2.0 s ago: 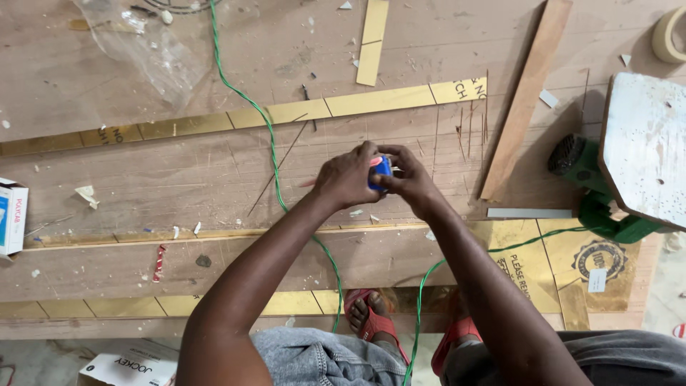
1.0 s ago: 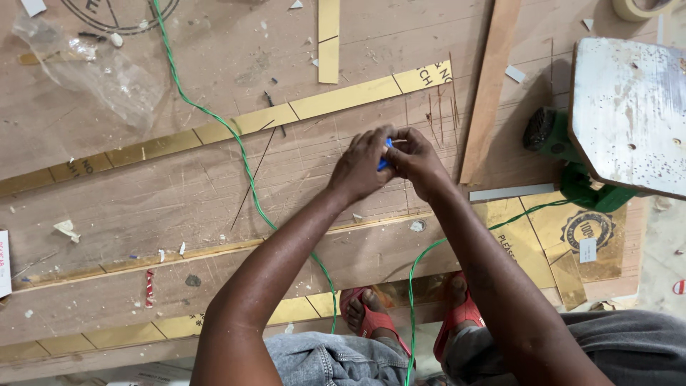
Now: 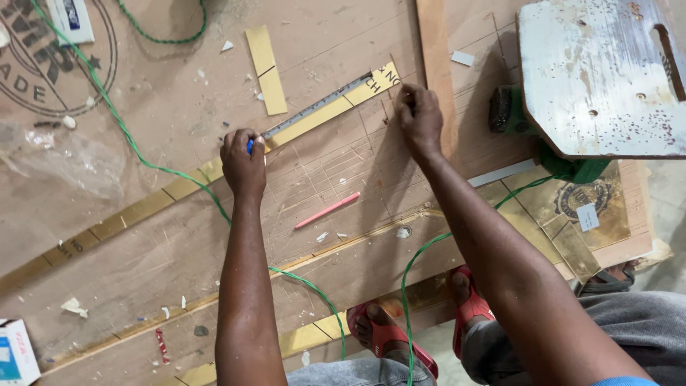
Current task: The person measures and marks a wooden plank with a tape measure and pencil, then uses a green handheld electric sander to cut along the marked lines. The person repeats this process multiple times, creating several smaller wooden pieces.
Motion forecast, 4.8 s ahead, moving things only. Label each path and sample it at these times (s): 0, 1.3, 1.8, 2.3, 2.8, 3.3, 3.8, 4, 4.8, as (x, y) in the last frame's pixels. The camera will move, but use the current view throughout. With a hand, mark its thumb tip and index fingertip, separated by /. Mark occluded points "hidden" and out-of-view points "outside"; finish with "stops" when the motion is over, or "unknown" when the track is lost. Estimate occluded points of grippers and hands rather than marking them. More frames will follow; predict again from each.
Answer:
blue tape measure: (251, 146) (272, 132) (272, 130) (270, 132) (270, 131) (271, 133) (273, 131) stops
pink pencil: (328, 210) (328, 210) (328, 210) (322, 212) (366, 142) (351, 107) (350, 100) stops
left hand: (260, 141)/(257, 138) (282, 128)/(279, 128) (282, 126)/(277, 126) (280, 129)/(273, 127) stops
right hand: (403, 104)/(407, 86) (396, 119)/(398, 81) (399, 117)/(400, 79) (330, 200)/(327, 181) (365, 157)/(358, 149) (353, 102)/(343, 106) (329, 104)/(326, 103) (328, 105)/(326, 102) (323, 107)/(324, 105)

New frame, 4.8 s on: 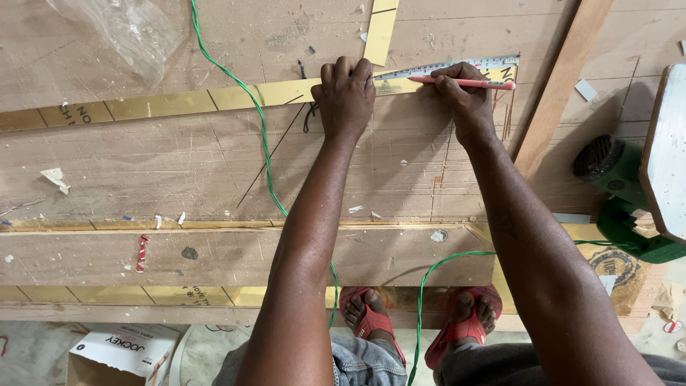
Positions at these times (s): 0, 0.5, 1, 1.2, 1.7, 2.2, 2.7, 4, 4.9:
pink pencil: (462, 83) (460, 82) (462, 82) (504, 91) (556, 118) (542, 94) (549, 97) (552, 94) (464, 76)
right hand: (438, 79)/(437, 78) (439, 80)/(436, 79) (443, 81)/(438, 79) (489, 82)/(482, 76) (541, 102)/(550, 82) (519, 93)/(538, 59) (520, 96)/(548, 58) (533, 85)/(542, 61) (425, 73)/(435, 73)

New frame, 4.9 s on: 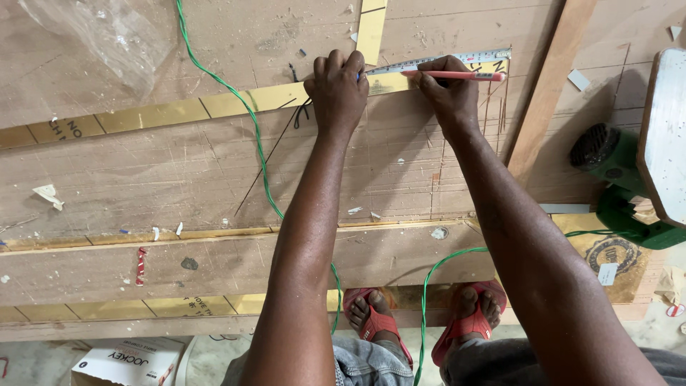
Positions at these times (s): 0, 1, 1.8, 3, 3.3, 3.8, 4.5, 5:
pink pencil: (453, 75) (452, 74) (520, 86) (536, 97) (536, 98) (528, 95) (547, 95) (456, 89)
left hand: (361, 76)/(358, 69) (362, 76)/(358, 70) (361, 76)/(357, 70) (364, 87)/(360, 85) (363, 86)/(362, 84) (360, 86)/(359, 85) stops
right hand: (415, 73)/(424, 73) (415, 75)/(421, 73) (492, 69)/(491, 56) (516, 91)/(528, 62) (515, 94)/(533, 61) (511, 94)/(525, 55) (528, 79)/(530, 61) (417, 90)/(425, 89)

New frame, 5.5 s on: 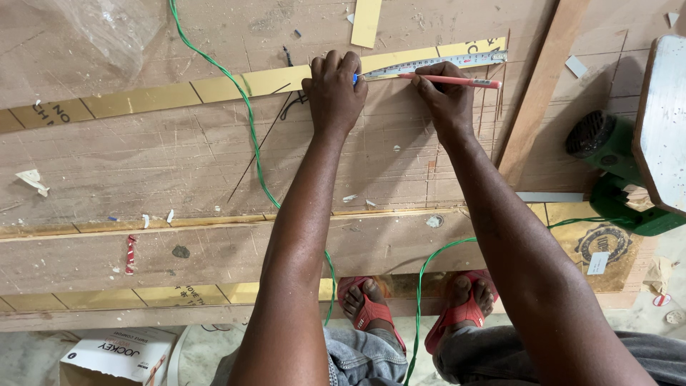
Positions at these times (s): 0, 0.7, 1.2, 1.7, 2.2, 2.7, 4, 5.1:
blue tape measure: (354, 78) (355, 79) (355, 80) (355, 80) (356, 80) (355, 80) (352, 82) (310, 163)
pink pencil: (450, 80) (450, 80) (449, 81) (449, 79) (450, 78) (450, 81) (397, 139) (392, 144)
brown wooden plank: (544, 75) (544, 75) (544, 75) (544, 75) (544, 75) (544, 75) (544, 75) (580, 68)
left hand: (358, 77)/(353, 70) (359, 78)/(353, 70) (359, 78)/(354, 72) (360, 79)/(354, 71) (360, 79)/(355, 71) (361, 77)/(355, 70) (361, 72)/(354, 66) (320, 133)/(324, 127)
right hand: (413, 78)/(419, 76) (413, 79)/(418, 76) (413, 79)/(418, 77) (414, 80)/(419, 78) (415, 79)/(421, 77) (415, 80)/(420, 78) (388, 171)/(402, 172) (507, 172)/(534, 148)

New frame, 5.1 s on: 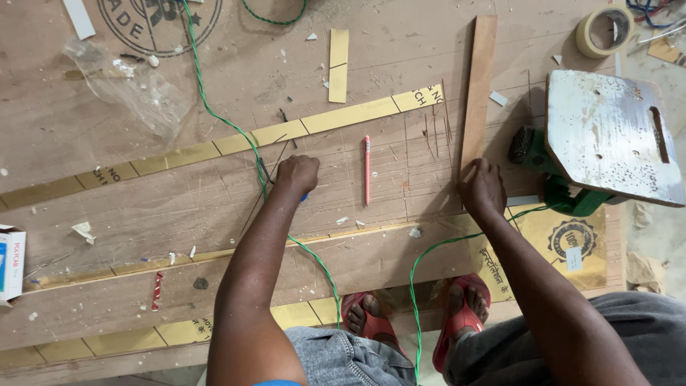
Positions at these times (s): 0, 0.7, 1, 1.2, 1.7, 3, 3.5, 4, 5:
brown wooden plank: (477, 99) (476, 108) (473, 110) (456, 117) (455, 114) (402, 118) (401, 108) (416, 102) (419, 101)
long gold laminate strip: (238, 143) (239, 146) (241, 145) (262, 135) (292, 129) (292, 113) (295, 112) (299, 115) (330, 116)
left hand: (309, 173)/(311, 169) (306, 135)/(305, 128) (304, 136)/(302, 124) (320, 123)/(317, 115) (342, 127)/(345, 106) (385, 111)/(386, 89) (380, 111)/(384, 85) (376, 113)/(379, 92) (405, 115)/(413, 87)
right hand: (459, 185)/(475, 163) (454, 190)/(479, 172) (452, 190)/(476, 174) (451, 186)/(462, 178) (444, 188)/(460, 174) (409, 194)/(423, 179) (406, 193)/(421, 171) (426, 182)/(448, 159) (428, 166)/(450, 154)

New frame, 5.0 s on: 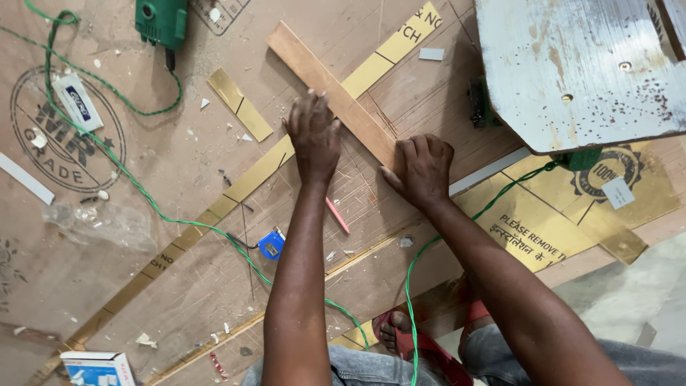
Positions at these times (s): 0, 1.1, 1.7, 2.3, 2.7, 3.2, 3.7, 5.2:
long gold laminate strip: (247, 184) (256, 177) (254, 176) (252, 175) (252, 178) (254, 177) stops
left hand: (335, 121)/(321, 92) (353, 128)/(331, 89) (352, 128)/(330, 89) (349, 128)/(329, 90) (349, 128)/(329, 89) (351, 128)/(331, 88) (358, 126)/(321, 75) (365, 123)/(322, 60)
right hand: (383, 169)/(401, 143) (379, 172)/(395, 138) (378, 170)/(392, 138) (377, 171)/(392, 138) (377, 171)/(391, 139) (378, 171)/(392, 141) (380, 168)/(395, 142) outside/(683, 131)

